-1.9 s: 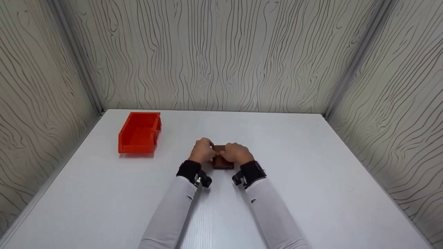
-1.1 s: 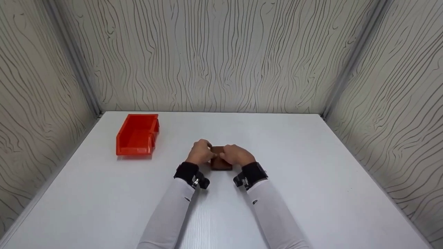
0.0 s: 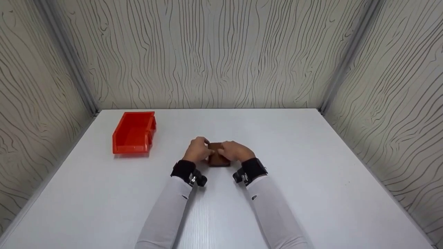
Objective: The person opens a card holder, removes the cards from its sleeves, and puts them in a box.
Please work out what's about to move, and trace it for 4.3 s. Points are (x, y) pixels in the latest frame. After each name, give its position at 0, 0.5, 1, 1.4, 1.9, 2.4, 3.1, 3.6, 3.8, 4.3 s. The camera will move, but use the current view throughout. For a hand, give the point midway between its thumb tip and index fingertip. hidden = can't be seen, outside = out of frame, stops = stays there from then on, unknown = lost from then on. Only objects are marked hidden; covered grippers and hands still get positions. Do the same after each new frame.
left hand: (217, 153) (217, 153) (217, 154) (217, 154) (217, 153) (217, 154) (231, 157) (232, 157) (226, 154) (211, 153)
right hand: (225, 157) (224, 156) (225, 157) (235, 155) (248, 160) (241, 163) stops

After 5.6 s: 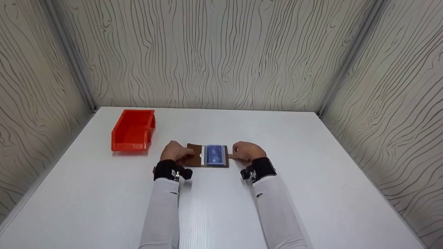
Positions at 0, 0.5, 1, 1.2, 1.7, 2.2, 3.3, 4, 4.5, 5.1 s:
left hand: (195, 162) (194, 163) (203, 154) (207, 154) (207, 155) (207, 155) stops
right hand: (238, 163) (239, 163) (238, 164) (238, 163) (238, 163) (229, 157) (222, 160) (223, 160) (224, 161) (220, 163)

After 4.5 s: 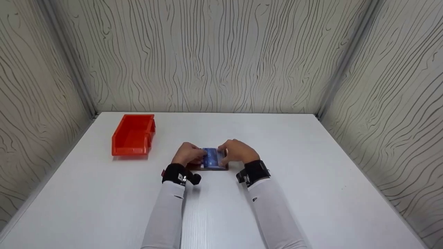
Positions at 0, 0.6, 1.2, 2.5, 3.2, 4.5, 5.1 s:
blue card: (211, 157) (209, 158) (206, 158) (203, 158) (197, 154) (135, 130) (138, 142)
left hand: (210, 160) (209, 160) (207, 160) (205, 159) (201, 155) (137, 134) (141, 143)

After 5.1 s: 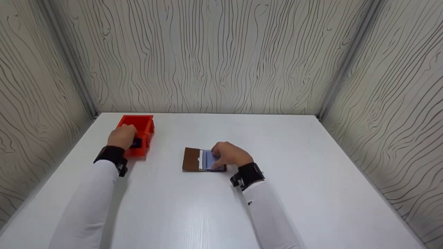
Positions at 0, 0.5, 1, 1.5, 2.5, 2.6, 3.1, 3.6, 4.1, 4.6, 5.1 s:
left hand: (140, 144) (142, 145) (145, 146) (144, 146) (193, 140) (202, 151) (204, 168) (204, 168) (206, 170) (207, 165) (206, 153)
right hand: (218, 167) (218, 167) (218, 167) (218, 167) (218, 168) (218, 169) (222, 167) (220, 168) (220, 170) (222, 165) (221, 157)

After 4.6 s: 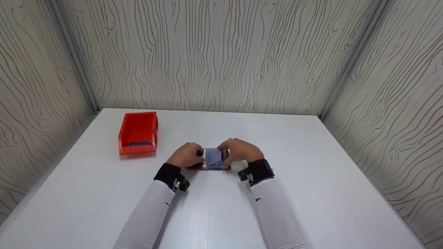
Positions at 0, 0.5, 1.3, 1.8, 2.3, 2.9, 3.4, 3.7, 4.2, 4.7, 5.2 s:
left hand: (210, 163) (209, 151) (203, 147) (206, 152) (210, 155) (214, 161) (214, 162) (214, 161) (214, 159) (214, 159) (210, 159)
right hand: (225, 164) (225, 155) (209, 161) (209, 167) (221, 158) (227, 165) stops

